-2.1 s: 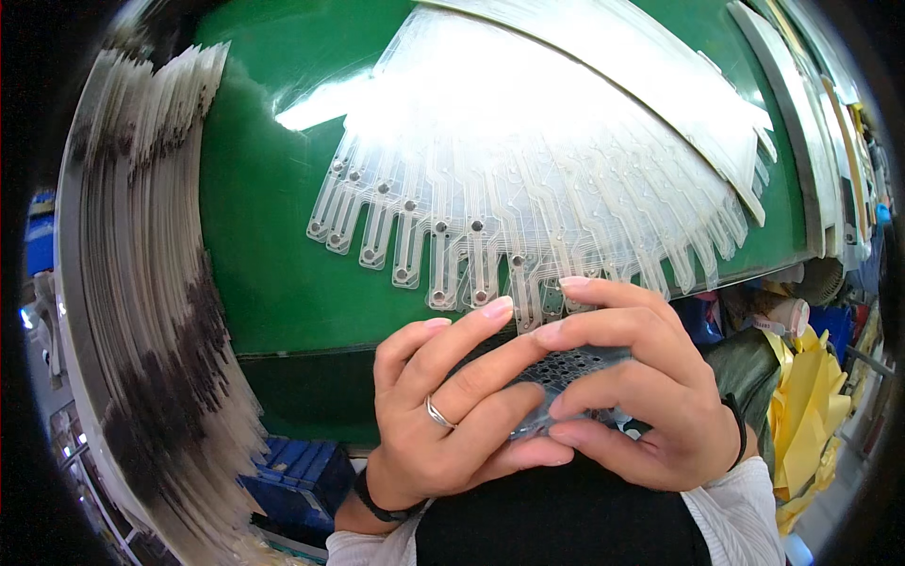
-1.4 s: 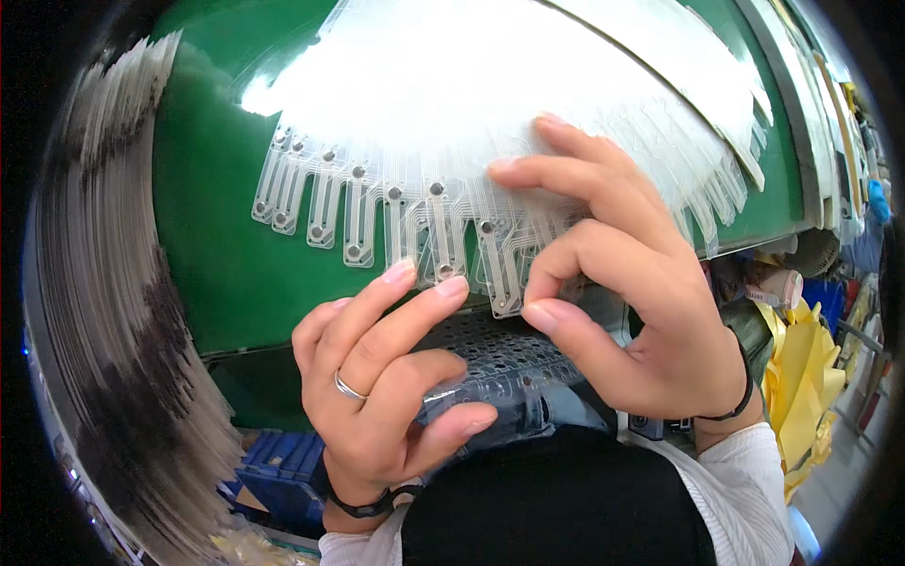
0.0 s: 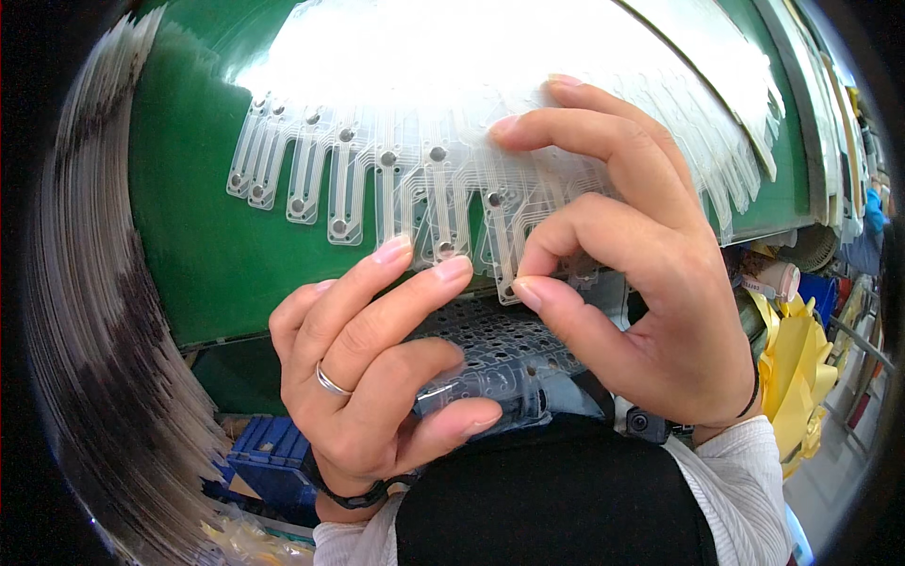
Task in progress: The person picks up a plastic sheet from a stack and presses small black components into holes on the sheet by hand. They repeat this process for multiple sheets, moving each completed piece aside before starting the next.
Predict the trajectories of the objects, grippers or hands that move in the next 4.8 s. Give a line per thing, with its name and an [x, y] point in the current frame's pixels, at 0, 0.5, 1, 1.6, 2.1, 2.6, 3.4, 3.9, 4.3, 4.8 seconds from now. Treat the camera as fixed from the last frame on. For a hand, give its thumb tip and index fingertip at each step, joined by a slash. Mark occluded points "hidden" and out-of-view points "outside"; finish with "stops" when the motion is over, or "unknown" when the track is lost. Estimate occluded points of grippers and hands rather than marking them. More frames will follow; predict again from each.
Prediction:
clear perforated plastic carrier sheet: hidden [484, 350] [478, 349] [490, 354] [511, 374] [423, 407] hidden [56, 295] hidden hidden
right hand: [526, 269]/[544, 274] [546, 283]/[556, 283] [541, 290]/[552, 291] [535, 281]/[553, 269] [514, 252]/[534, 206] [505, 226]/[520, 221] [430, 241]/[431, 211] [470, 209]/[474, 183] [482, 204]/[479, 168] [490, 205]/[490, 174]

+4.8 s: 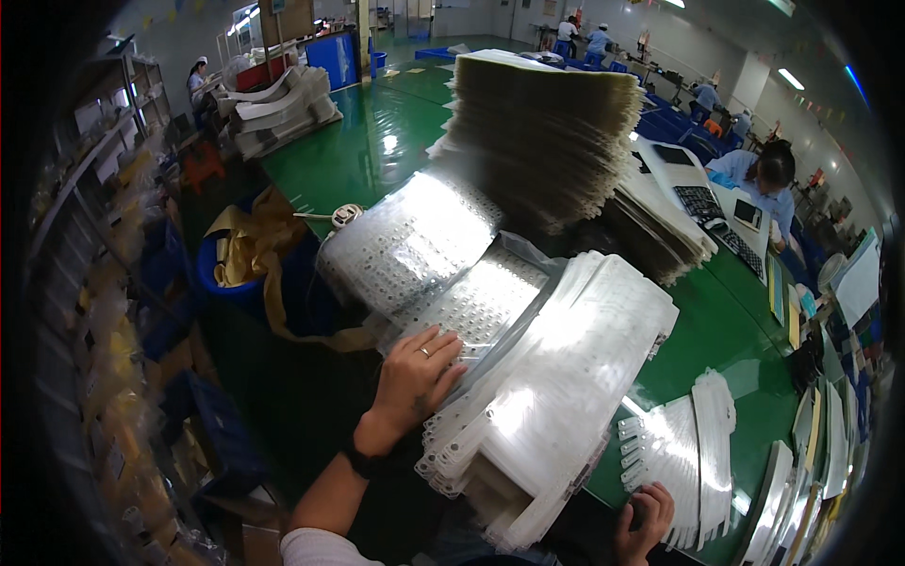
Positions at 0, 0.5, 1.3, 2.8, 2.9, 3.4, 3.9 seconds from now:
clear perforated plastic carrier sheet: [417, 248] [419, 235] [420, 219] [407, 224] stops
clear plastic carrier sheet with dark discs: [474, 304] [474, 304] [474, 304] [473, 317] [472, 318] [393, 321] outside
left hand: [463, 369]/[458, 347] [454, 314]/[457, 273] [424, 267]/[392, 206] [454, 356]/[449, 328] [447, 328]/[441, 313] [328, 399]/[326, 332] outside
right hand: [627, 504]/[637, 495] [627, 504]/[637, 496] [626, 505]/[635, 497] [633, 507]/[643, 503] [634, 505]/[644, 501] [634, 515]/[647, 498] outside/[662, 537]

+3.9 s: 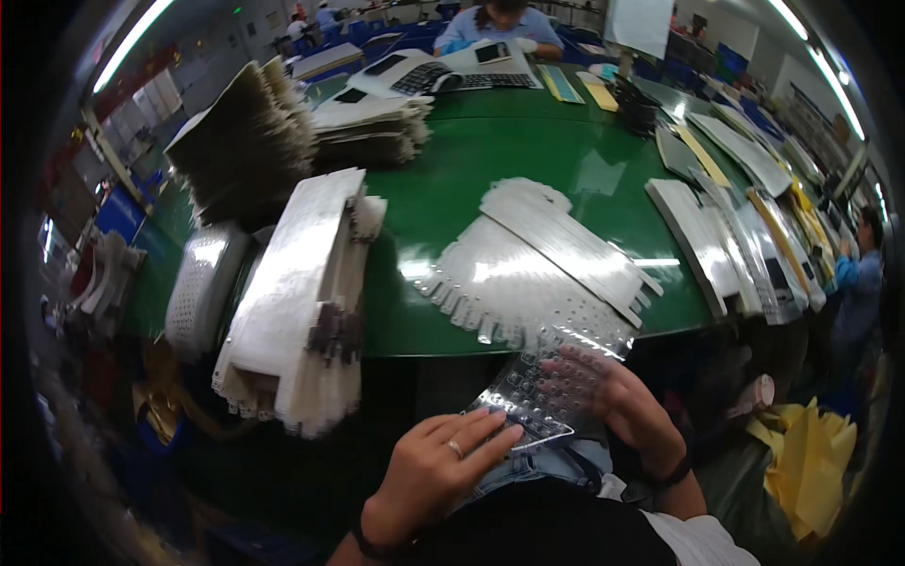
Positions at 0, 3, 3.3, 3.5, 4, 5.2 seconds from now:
clear plastic carrier sheet with dark discs: [552, 385] [484, 357] [517, 349] [515, 366] [513, 380] [514, 364]
left hand: [499, 452]/[514, 427] [463, 389]/[462, 354] [475, 399]/[479, 363] [504, 415]/[511, 379] [506, 423]/[502, 396] [511, 418]/[498, 403]

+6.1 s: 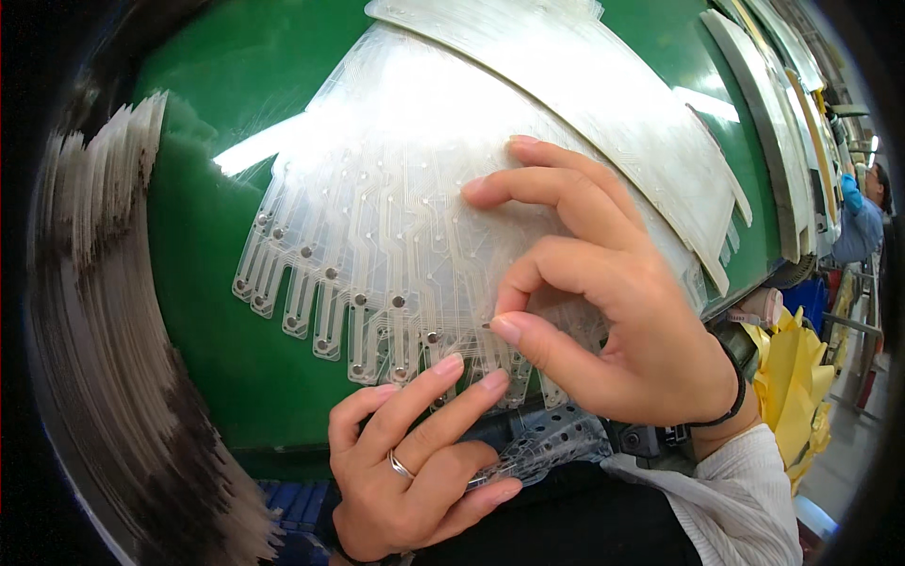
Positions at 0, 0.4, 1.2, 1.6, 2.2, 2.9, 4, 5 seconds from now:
clear plastic carrier sheet with dark discs: [549, 441] [546, 441] [546, 441] [552, 453] [490, 454] [454, 393] hidden [424, 384]
left hand: [520, 477]/[467, 465] [526, 485]/[459, 462] [524, 480]/[459, 461] [528, 498]/[468, 466] [452, 458]/[415, 427] [398, 437]/[375, 423] [339, 411]/[329, 366] [365, 420]/[353, 401]
right hand: [524, 317]/[536, 320] [526, 316]/[535, 318] [523, 311]/[530, 311] [515, 312]/[525, 296] [402, 287]/[405, 238] [702, 315]/[701, 313] [660, 280]/[637, 270] [520, 293]/[562, 252]

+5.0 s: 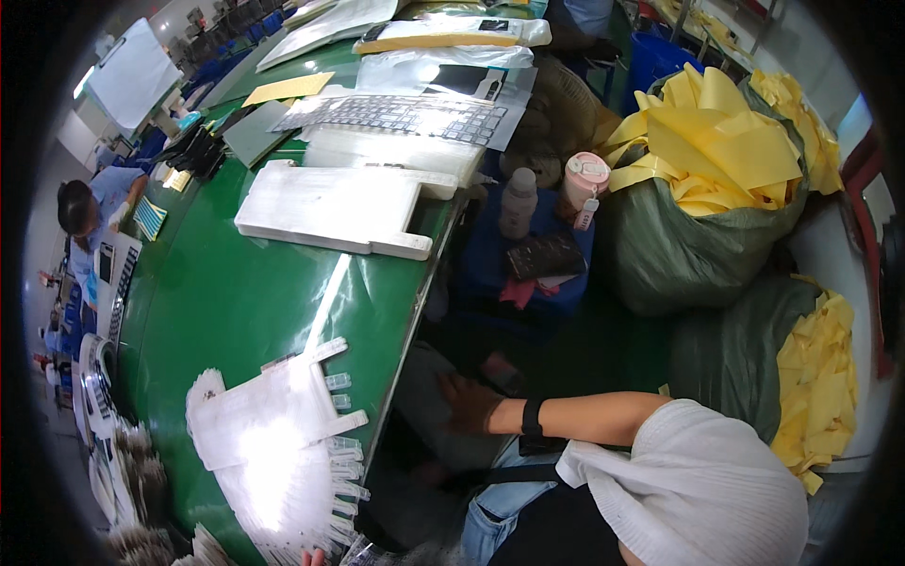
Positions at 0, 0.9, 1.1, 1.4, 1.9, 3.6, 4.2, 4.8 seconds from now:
clear plastic carrier sheet with dark discs: [362, 552] outside outside outside [386, 562] [391, 563] outside outside
left hand: outside outside outside outside outside outside outside outside/[381, 562]
right hand: [441, 429]/[435, 377] outside outside outside [346, 528]/[342, 530] [352, 528]/[342, 530] outside/[345, 562] [413, 562]/[385, 560]

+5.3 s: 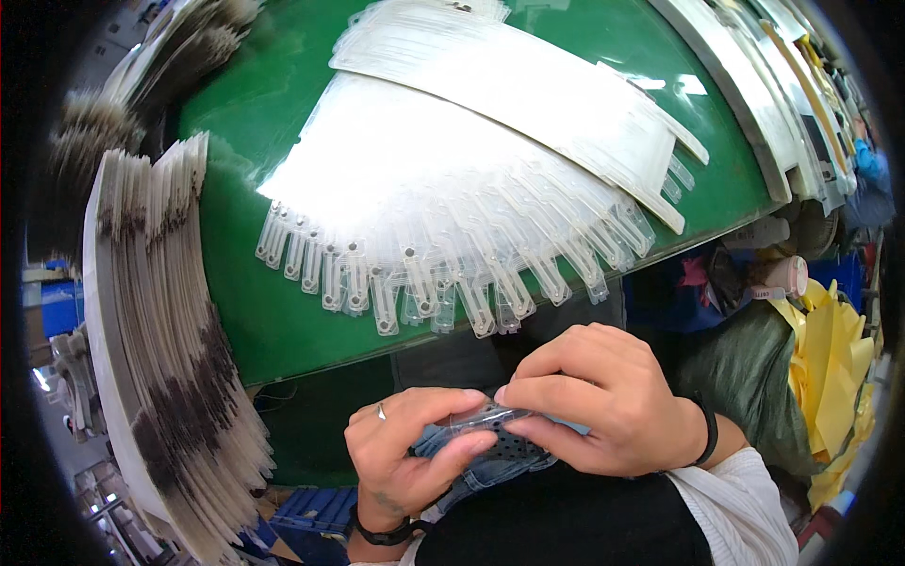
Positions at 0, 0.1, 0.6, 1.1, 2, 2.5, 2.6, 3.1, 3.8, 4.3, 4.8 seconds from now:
clear plastic carrier sheet with dark discs: [492, 424] [501, 425] [503, 423] [512, 404] [510, 373] [494, 387] stops
left hand: [495, 429]/[469, 398] [496, 426]/[475, 407] [508, 422]/[486, 402] [493, 405]/[475, 388] [498, 397]/[459, 391] [487, 425]/[434, 400] stops
right hand: [517, 429]/[513, 399] [518, 423]/[521, 401] [522, 411]/[533, 403] [517, 408]/[520, 378] [544, 333]/[549, 318] [470, 274]/[474, 272] [469, 276]/[473, 273] [472, 271]/[471, 275] [475, 268]/[473, 275] [475, 266]/[473, 273] [472, 281]/[468, 263]

